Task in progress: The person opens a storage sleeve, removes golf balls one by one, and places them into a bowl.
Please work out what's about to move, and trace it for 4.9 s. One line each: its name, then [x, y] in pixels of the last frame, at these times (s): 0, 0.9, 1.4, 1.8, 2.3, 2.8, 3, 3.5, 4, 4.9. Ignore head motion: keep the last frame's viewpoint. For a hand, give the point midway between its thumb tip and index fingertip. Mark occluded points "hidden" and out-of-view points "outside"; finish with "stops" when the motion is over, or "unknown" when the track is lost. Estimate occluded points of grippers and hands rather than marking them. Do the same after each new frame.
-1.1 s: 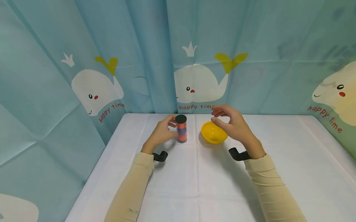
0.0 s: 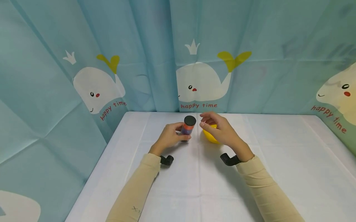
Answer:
clear plastic tube: [187, 130] [193, 128] [194, 126] [193, 126] [193, 126] [193, 127] stops
black round cap: [190, 120] [205, 122] [208, 119] [208, 119] [207, 119] stops
orange golf ball: [189, 126] [198, 126] [202, 123] [202, 123] [201, 122] [201, 124] stops
blue golf ball: [186, 131] [191, 129] [194, 127] [193, 127] [192, 126] [192, 128] stops
orange golf ball: [185, 137] [184, 132] [185, 129] [185, 129] [183, 129] [183, 130] stops
left hand: [190, 132] [196, 131] [196, 127] [196, 127] [195, 128] [195, 129] stops

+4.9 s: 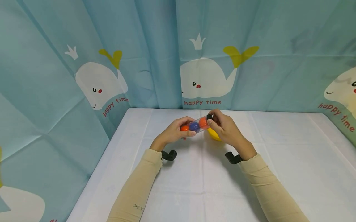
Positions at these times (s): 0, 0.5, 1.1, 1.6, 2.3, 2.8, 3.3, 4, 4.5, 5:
clear plastic tube: [195, 126] [195, 127] [194, 127] [194, 126] [186, 120] [180, 116] [181, 116] [182, 118] [185, 119] [189, 120]
black round cap: [210, 118] [210, 119] [209, 119] [211, 116] [210, 116] [200, 125] [192, 133] [193, 140] stops
orange golf ball: [204, 123] [204, 123] [203, 124] [203, 122] [194, 116] [188, 111] [189, 111] [190, 113] [193, 115] [198, 117]
blue golf ball: [194, 127] [195, 128] [194, 128] [193, 127] [185, 121] [179, 117] [179, 117] [182, 119] [183, 120] [188, 120]
orange golf ball: [185, 129] [185, 130] [185, 130] [184, 129] [176, 124] [171, 121] [171, 121] [173, 122] [175, 123] [178, 122]
left hand: [197, 129] [197, 129] [197, 129] [196, 128] [187, 122] [182, 118] [181, 117] [184, 119] [185, 121] [189, 121]
right hand: [207, 118] [207, 118] [207, 118] [209, 116] [210, 117] [200, 126] [192, 134] [194, 140] [195, 135] [214, 119]

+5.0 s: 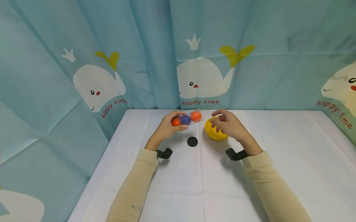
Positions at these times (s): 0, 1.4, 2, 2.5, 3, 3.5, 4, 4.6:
clear plastic tube: [186, 120] [196, 118] stops
orange golf ball: [196, 117] [206, 117] [205, 119] [213, 119] [215, 119] [216, 118] [218, 117] [223, 117]
blue golf ball: [185, 120] [194, 118] [193, 118] [201, 119] stops
orange golf ball: [176, 122] [185, 118] [184, 118] [190, 118] [191, 118] [191, 119] [190, 118] [183, 119]
left hand: [187, 121] [196, 118] [195, 119] stops
right hand: [211, 119] [212, 118] [210, 120] [210, 121] [211, 121] [214, 119] [217, 118] [222, 117]

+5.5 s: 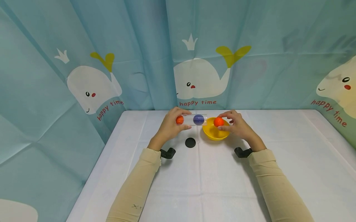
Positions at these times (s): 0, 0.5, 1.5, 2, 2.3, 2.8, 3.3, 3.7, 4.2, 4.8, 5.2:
orange golf ball: [219, 123] [217, 124] [216, 130] [212, 132] stops
blue golf ball: [199, 120] [199, 120] [199, 121] [199, 121] [199, 121] [198, 120] [199, 119] [200, 120] [209, 120] [210, 119] [212, 118]
orange golf ball: [180, 120] [180, 120] [180, 121] [180, 120] [181, 120] [183, 120] [188, 119] [188, 120] [197, 119] stops
right hand: [218, 123] [217, 125] [217, 126] [219, 117] [212, 118] [206, 121] [206, 122] [206, 122] [207, 121] [208, 121] [210, 120]

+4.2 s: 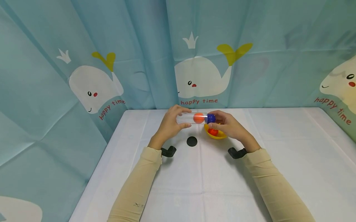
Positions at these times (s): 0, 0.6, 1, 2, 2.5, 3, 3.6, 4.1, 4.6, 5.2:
blue golf ball: [210, 118] [212, 118] [214, 117] [219, 116] [221, 116] [223, 117] [224, 120] [223, 122] [222, 123] [221, 128]
right hand: [208, 120] [210, 120] [211, 119] [218, 116] [221, 117] [223, 117] [223, 120] [222, 123] [222, 124] [223, 121]

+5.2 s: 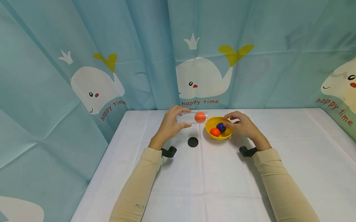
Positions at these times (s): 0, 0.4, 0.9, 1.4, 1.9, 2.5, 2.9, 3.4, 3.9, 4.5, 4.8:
orange golf ball: [200, 117] [200, 117] [201, 118] [202, 119] [209, 120] [208, 120] [214, 121] [217, 120] [220, 119] [224, 119] [226, 122]
right hand: [224, 122] [223, 118] [213, 120] [208, 120] [208, 121] [209, 121] [209, 122] [214, 121] [218, 121] [222, 120] [223, 123]

